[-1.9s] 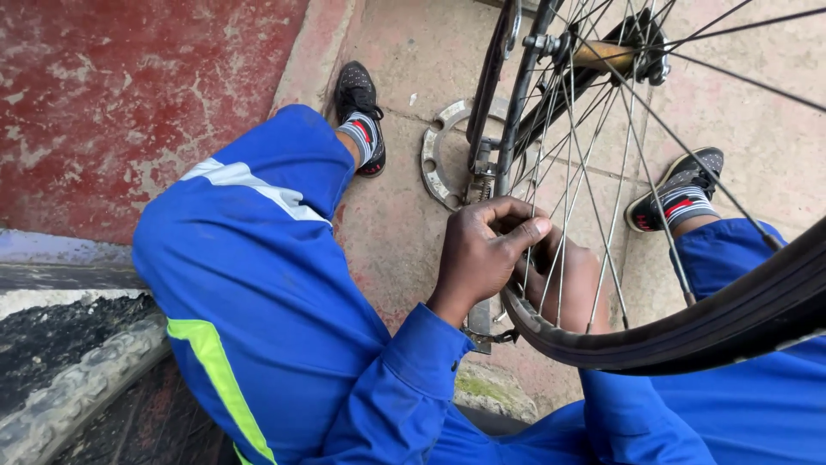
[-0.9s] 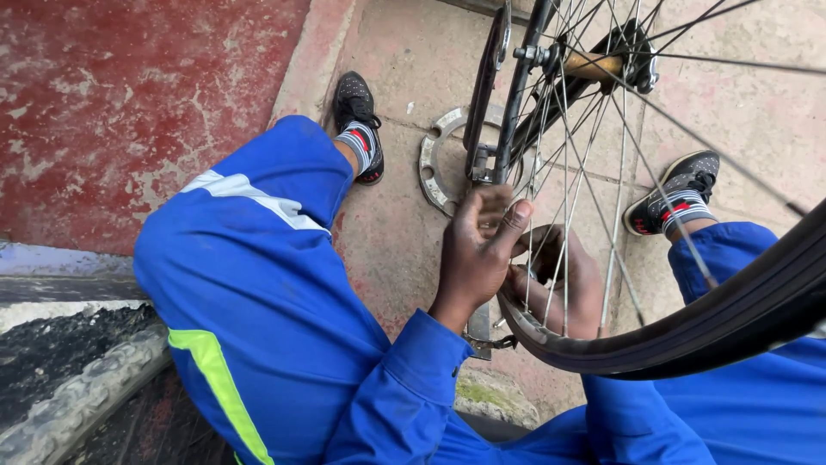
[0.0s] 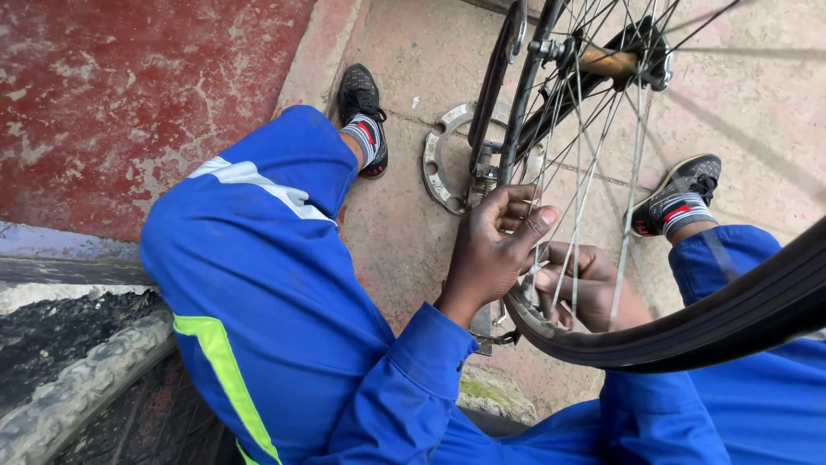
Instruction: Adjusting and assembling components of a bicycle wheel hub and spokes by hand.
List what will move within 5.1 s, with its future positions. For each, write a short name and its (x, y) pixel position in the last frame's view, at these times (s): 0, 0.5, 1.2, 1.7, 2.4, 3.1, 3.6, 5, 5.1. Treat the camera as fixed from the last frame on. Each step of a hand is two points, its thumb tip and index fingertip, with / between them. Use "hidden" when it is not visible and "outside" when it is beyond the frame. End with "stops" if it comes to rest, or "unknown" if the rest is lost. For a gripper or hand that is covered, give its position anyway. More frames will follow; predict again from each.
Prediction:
spoked bicycle wheel with black rim: (641, 165) (641, 167) (639, 166) (638, 167) (643, 169) (647, 169) (644, 167) (630, 177) (624, 177)
left hand: (549, 211)/(533, 197) (550, 213)/(535, 197) (538, 215)/(531, 207) (542, 218)/(542, 211) (554, 225)/(550, 222) (553, 223)/(548, 219) (550, 221)/(546, 217) (555, 216)/(550, 219) (537, 202)/(542, 213)
right hand: (548, 281)/(530, 275) (525, 255)/(543, 244) (545, 270)/(546, 267) (544, 265)/(543, 247) (545, 282)/(526, 263) (504, 286)/(524, 278) (508, 282)/(531, 276) (542, 278)/(525, 260) (542, 278)/(521, 259)

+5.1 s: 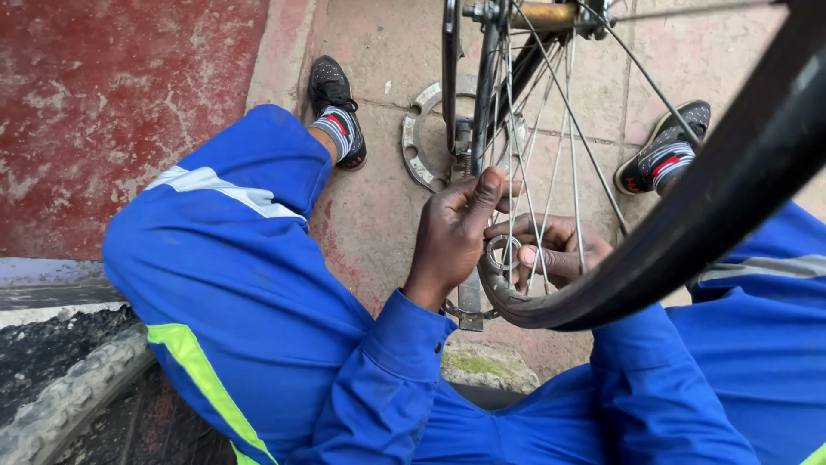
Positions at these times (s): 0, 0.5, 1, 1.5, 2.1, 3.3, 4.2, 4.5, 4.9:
spoked bicycle wheel with black rim: (594, 136) (553, 150) (495, 137) (469, 131) (448, 115) (446, 108) (422, 112) (422, 113) (444, 124)
left hand: (500, 175)/(513, 187) (521, 204)/(521, 197) (513, 214)/(505, 212) (497, 213)/(492, 198) (515, 210)/(500, 195) (498, 197)/(495, 184) (449, 204)/(447, 197) (439, 205)/(438, 200) (468, 200)/(463, 194)
right hand: (528, 254)/(506, 236) (520, 252)/(510, 237) (500, 243)/(507, 242) (509, 267)/(500, 255) (511, 262)/(498, 242) (515, 250)/(503, 240) (521, 256)/(505, 243) (516, 261)/(503, 250) (484, 248)/(505, 254)

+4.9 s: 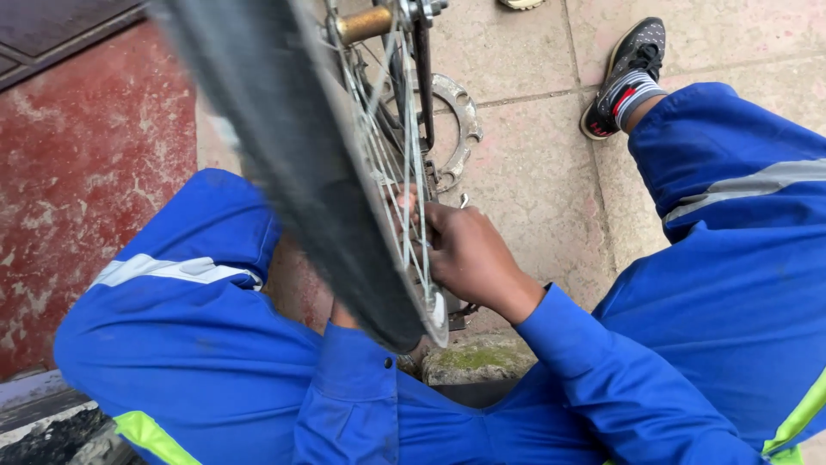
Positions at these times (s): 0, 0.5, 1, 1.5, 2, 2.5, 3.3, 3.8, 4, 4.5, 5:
round metal spoke wrench: hidden hidden hidden hidden hidden hidden hidden (428, 236) (420, 233) (431, 240) (472, 204)
spoked bicycle wheel with black rim: (336, 149) (388, 153) (426, 153) (432, 146) (460, 143) (459, 145) (472, 148) (491, 154) (496, 152) (508, 139) (481, 144)
left hand: (398, 205)/(397, 199) (407, 201)/(403, 196) (397, 199)/(402, 196) (399, 200)/(402, 194) (411, 202)/(414, 213) (410, 205)/(412, 200) (413, 197)/(415, 193) (410, 197)/(415, 193) (411, 194)/(417, 192) (415, 195)/(414, 186) (408, 193)/(402, 178)
right hand: (400, 253)/(426, 251) (439, 262)/(450, 263) (473, 256)/(446, 230) (408, 265)/(437, 258) (406, 252)/(446, 240) (424, 230)/(448, 216) (423, 246)/(431, 224) (426, 259)/(432, 218) (413, 257)/(434, 242) (431, 245)/(447, 233) (461, 199)/(478, 187)

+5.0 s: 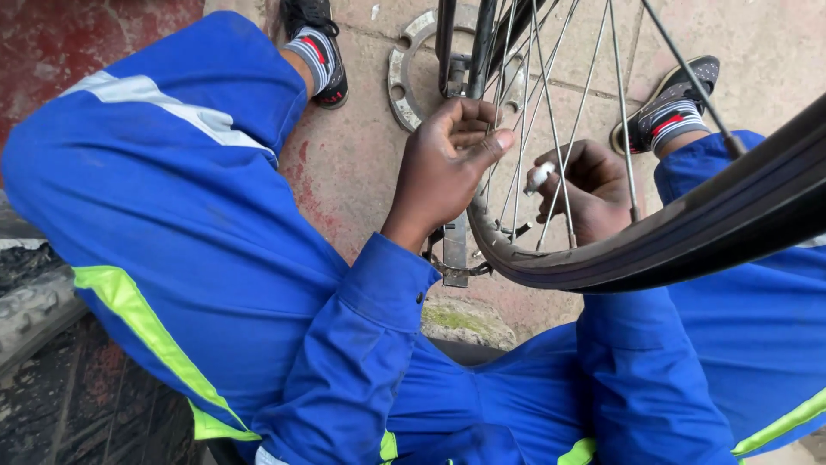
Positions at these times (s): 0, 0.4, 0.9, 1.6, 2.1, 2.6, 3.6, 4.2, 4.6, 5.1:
round metal spoke wrench: (539, 177) (503, 186) (504, 187) (495, 186) (494, 179) (495, 188) (504, 200) (500, 189) (497, 181) (501, 191)
spoked bicycle wheel with black rim: (613, 116) (610, 113) (601, 111) (592, 115) (590, 115) (585, 118) (581, 116) stops
left hand: (510, 136)/(493, 120) (510, 138)/(505, 130) (509, 140)/(510, 134) (507, 140)/(510, 137) (507, 141)/(507, 138) (509, 143)/(509, 138) (507, 134)/(510, 138) (512, 142)/(511, 139) (512, 138)/(507, 125) (511, 139)/(497, 121)
right hand: (534, 167)/(551, 163) (502, 182)/(513, 168) (504, 182)/(510, 170) (507, 182)/(505, 174) (501, 190)/(495, 178) (502, 186)/(496, 179) (523, 206)/(504, 178) (471, 179)/(489, 184) (491, 186)/(496, 170) (494, 189)/(500, 184)

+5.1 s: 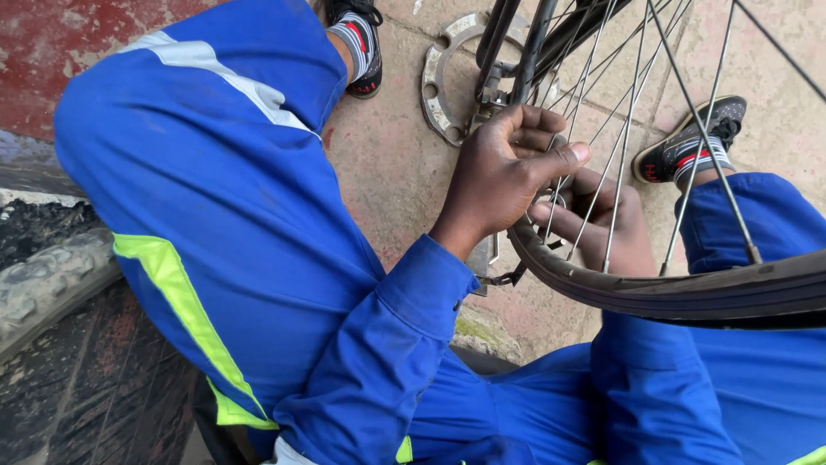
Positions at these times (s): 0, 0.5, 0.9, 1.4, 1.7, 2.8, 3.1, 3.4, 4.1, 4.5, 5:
round metal spoke wrench: (550, 201) (545, 194) (557, 191) (574, 186) (589, 199) (542, 206) (547, 198) (544, 202) (546, 214) (542, 212) (549, 201)
spoked bicycle wheel with black rim: (652, 132) (658, 138) (664, 138) (674, 141) (678, 142) (663, 148) (661, 152) (656, 164) (655, 175) (655, 173) (660, 165)
left hand: (580, 150)/(558, 129) (584, 148)/(556, 116) (583, 143)/(555, 118) (595, 149)/(570, 125) (583, 119)/(570, 125) (561, 135)/(560, 127) (576, 143)/(572, 134) (575, 147)/(574, 137) (580, 154)/(580, 142) (579, 155)/(579, 144) (589, 164)/(583, 148)
right hand: (543, 198)/(549, 193) (533, 206)/(550, 205) (535, 188)/(554, 213) (549, 188)/(580, 200) (580, 177)/(577, 176) (570, 202)/(550, 189) (552, 199)/(555, 189) (549, 211)/(540, 190) (563, 222)/(544, 189) (546, 211)/(540, 196) (537, 201)/(551, 155)

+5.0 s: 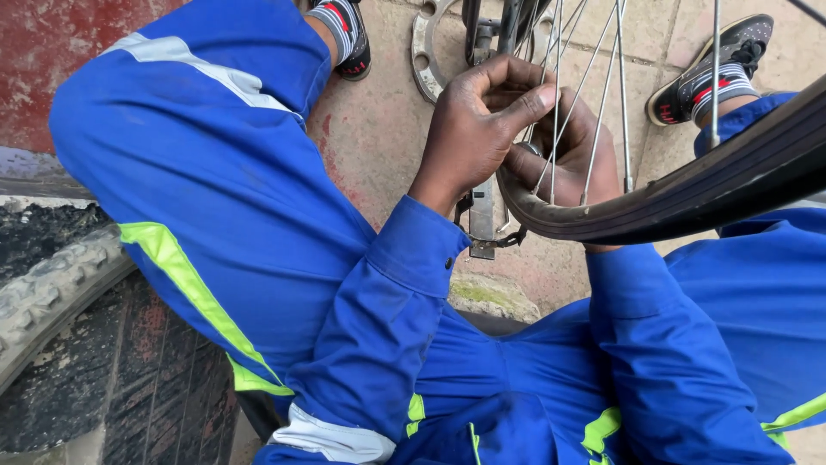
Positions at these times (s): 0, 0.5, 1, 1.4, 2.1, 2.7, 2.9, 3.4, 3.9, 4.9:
right hand: (515, 152)/(523, 103) (507, 163)/(511, 129) (537, 172)/(521, 144) (514, 157)/(517, 120) (526, 155)/(532, 135) (547, 139)/(544, 131) (544, 142)/(539, 136) (561, 139)/(555, 130) (555, 161)/(540, 139) (547, 161)/(534, 140)

